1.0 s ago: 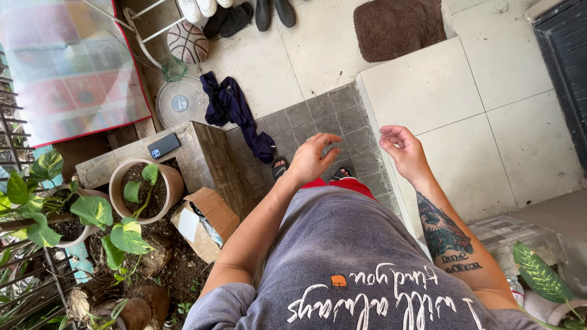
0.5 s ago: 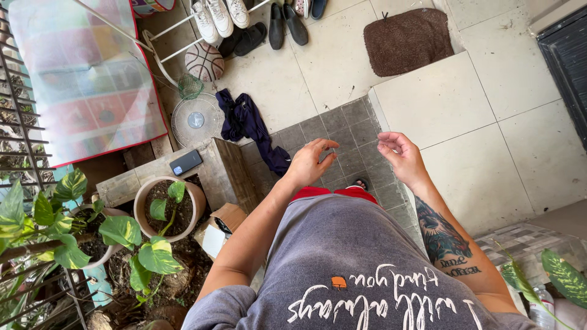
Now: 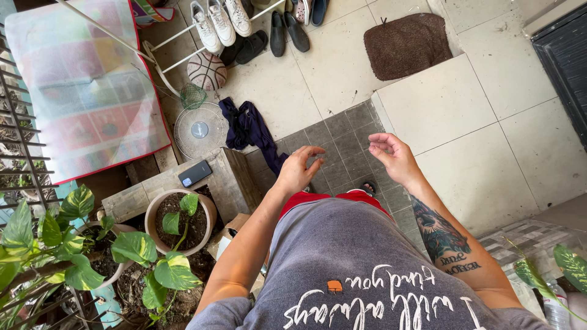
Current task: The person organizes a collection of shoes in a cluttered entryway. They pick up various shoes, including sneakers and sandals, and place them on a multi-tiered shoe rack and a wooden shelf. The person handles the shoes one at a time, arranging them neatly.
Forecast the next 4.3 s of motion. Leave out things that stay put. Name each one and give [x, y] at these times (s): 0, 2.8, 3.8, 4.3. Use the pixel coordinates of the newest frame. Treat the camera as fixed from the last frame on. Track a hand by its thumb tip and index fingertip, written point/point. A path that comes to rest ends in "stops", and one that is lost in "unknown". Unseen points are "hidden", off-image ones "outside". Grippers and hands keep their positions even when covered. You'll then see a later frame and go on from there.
left hand: [322, 160]/[323, 151] outside outside [210, 2]/outside
right hand: [371, 149]/[370, 140] outside outside [219, 12]/[223, 6]

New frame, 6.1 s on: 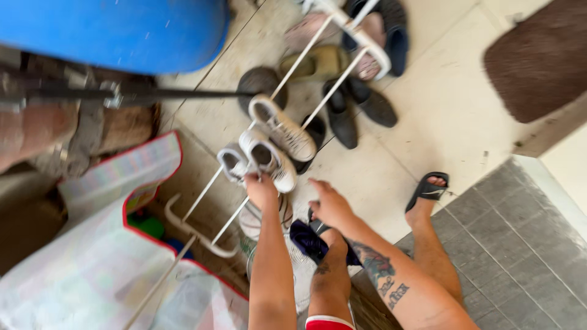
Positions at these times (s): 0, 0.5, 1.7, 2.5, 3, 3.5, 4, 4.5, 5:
white lace-up sneaker: [269, 160] [374, 219] outside hidden hidden hidden hidden outside outside
left hand: [262, 173]/[257, 175] [367, 225]/[356, 223] outside unknown
right hand: [311, 205]/[311, 180] [375, 251]/[405, 196] outside unknown

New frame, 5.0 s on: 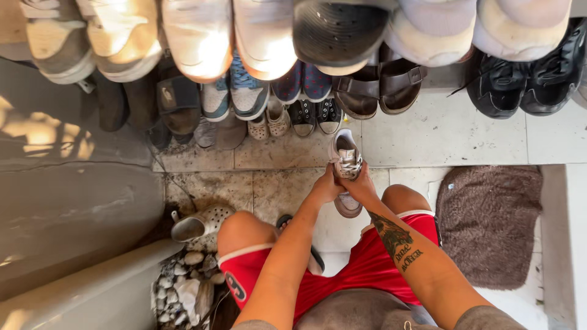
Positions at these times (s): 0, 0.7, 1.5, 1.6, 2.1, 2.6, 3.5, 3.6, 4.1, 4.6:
navy slip-on shoe with red pattern: [317, 82] [317, 82] [317, 82] [317, 82] [317, 82] [317, 63] [315, 69] [319, 69] [372, 78] [427, 105]
left hand: [347, 189]/[331, 158] [350, 171]/[338, 154] [315, 127]/[298, 107] [315, 123]/[301, 105] [314, 111]/[311, 91] [314, 101]/[307, 80] [311, 97]/[292, 79] [313, 100]/[298, 81] [360, 119]/[350, 96] [397, 142]/[398, 120]
right hand: [336, 177]/[359, 158] [348, 168]/[373, 153] [328, 127]/[331, 118] [325, 119]/[327, 113] [322, 97]/[319, 98] [324, 89]/[318, 95] [326, 96]/[328, 94] [330, 102]/[333, 95] [374, 122]/[382, 108] [407, 151]/[426, 130]

